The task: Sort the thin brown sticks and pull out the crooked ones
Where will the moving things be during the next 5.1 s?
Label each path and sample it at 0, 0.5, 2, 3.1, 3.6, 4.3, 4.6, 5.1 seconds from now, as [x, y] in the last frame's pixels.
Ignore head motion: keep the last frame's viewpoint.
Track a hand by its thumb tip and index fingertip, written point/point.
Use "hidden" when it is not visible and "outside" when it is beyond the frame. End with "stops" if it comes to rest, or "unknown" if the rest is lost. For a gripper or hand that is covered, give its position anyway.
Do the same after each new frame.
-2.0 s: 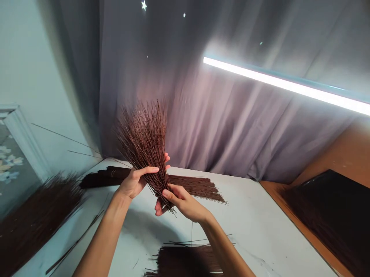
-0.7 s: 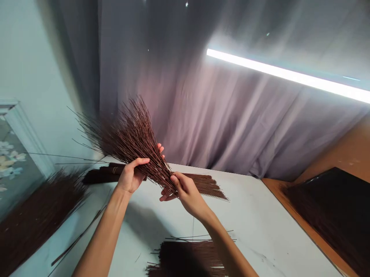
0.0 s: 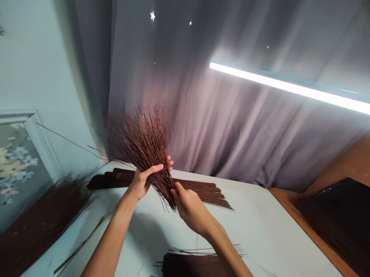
bundle of thin brown sticks: [154, 161] [171, 173] [186, 179] [185, 179] [173, 180] [190, 183] [187, 183] [185, 180]
left hand: [164, 165]/[168, 158] [183, 183]/[185, 170] [196, 180]/[192, 168] [190, 180]/[189, 175] [184, 181]/[186, 175] [200, 182]/[196, 172] [198, 178]/[195, 174] [192, 177]/[187, 172]
right hand: [171, 191]/[171, 199] [188, 167]/[183, 171] [194, 170]/[194, 177] [191, 172]/[189, 170] [207, 166]/[209, 173] [202, 171]/[200, 174] [208, 171]/[204, 175] [188, 172]/[189, 172]

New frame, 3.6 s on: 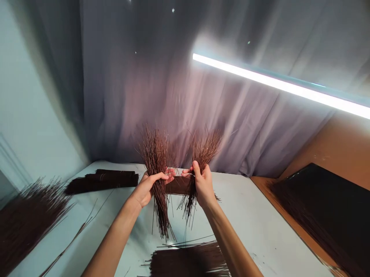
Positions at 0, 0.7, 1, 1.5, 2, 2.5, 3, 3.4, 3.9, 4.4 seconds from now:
bundle of thin brown sticks: [158, 176] [176, 178] [174, 179] [171, 175] [170, 172] [171, 170] [190, 168] [188, 172] [176, 170] [175, 174]
left hand: [170, 176]/[172, 171] [186, 176]/[182, 167] [184, 173]/[181, 169] [177, 172]/[174, 167] [179, 175]/[175, 165] [180, 180]/[173, 162] [190, 189]/[177, 165] [186, 192]/[189, 180] [186, 177]/[186, 171] [179, 170]/[177, 165]
right hand: [193, 160]/[195, 167] [188, 165]/[187, 168] [194, 165]/[191, 169] [174, 168]/[175, 167] [174, 169]/[169, 162] [159, 181]/[173, 157] [178, 164]/[184, 161] [186, 162]/[186, 162] [179, 163]/[182, 178] [181, 164]/[180, 172]

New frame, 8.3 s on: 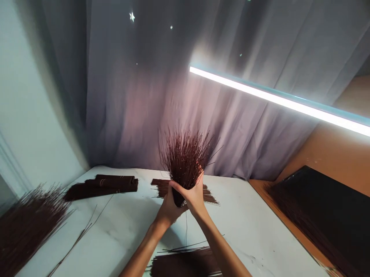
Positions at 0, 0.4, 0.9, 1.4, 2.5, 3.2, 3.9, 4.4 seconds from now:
bundle of thin brown sticks: [183, 179] [185, 177] [179, 171] [179, 177] [198, 171] [189, 175] stops
left hand: [189, 204]/[180, 181] [192, 203]/[190, 182] [190, 183]/[186, 172] [183, 187]/[183, 169] [174, 172]/[175, 170] [184, 182]/[187, 176] [180, 174]/[181, 168] [174, 173]/[175, 170]
right hand: [172, 180]/[192, 163] [181, 175]/[191, 161] [172, 176]/[182, 160] [183, 172]/[180, 165] [190, 164]/[199, 162] [184, 171]/[191, 163] [182, 176]/[188, 166] [180, 177]/[191, 168]

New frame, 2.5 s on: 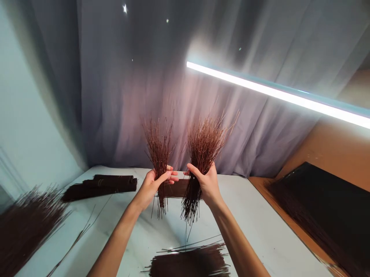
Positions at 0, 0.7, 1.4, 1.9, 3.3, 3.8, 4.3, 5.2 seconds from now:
bundle of thin brown sticks: [197, 169] [188, 174] [190, 175] [187, 174] [178, 173] [183, 174] [185, 173] [179, 179]
left hand: [173, 171]/[174, 170] [183, 181]/[186, 175] [178, 173]/[180, 167] [173, 172]/[174, 169] [172, 168]/[172, 163] [184, 182]/[186, 173] [190, 200]/[194, 190] [185, 194]/[185, 186]
right hand: [189, 163]/[199, 161] [182, 170]/[190, 162] [180, 175]/[187, 164] [179, 177]/[190, 167] [173, 180]/[180, 167] [183, 169]/[187, 162] [174, 178]/[185, 159] [164, 191]/[170, 184]

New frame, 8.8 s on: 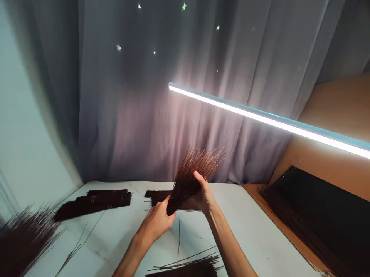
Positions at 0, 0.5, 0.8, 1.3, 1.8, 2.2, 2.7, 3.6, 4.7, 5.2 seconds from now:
bundle of thin brown sticks: [182, 190] [180, 197] [180, 199] [178, 198] [177, 201] [176, 205] [179, 204] [177, 208] [190, 197] [187, 204]
right hand: [195, 173]/[191, 170] [193, 176]/[192, 179] [193, 176]/[191, 179] [196, 171]/[186, 169] [184, 178]/[179, 174] [180, 180]/[183, 181] [184, 181]/[184, 175] [186, 176]/[189, 186] unknown

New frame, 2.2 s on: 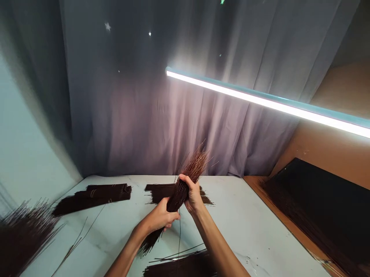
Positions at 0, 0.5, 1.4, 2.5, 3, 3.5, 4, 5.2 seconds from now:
bundle of thin brown sticks: [176, 199] [179, 198] [177, 203] [191, 191] [188, 198] [182, 195] [181, 199] [180, 201]
left hand: [182, 216]/[178, 208] [180, 215]/[184, 200] [180, 222]/[180, 210] [185, 207]/[189, 199] [180, 213]/[184, 203] [175, 207]/[177, 197] [174, 209]/[176, 201] unknown
right hand: [180, 174]/[184, 175] [184, 175]/[184, 169] [186, 170]/[189, 180] unknown

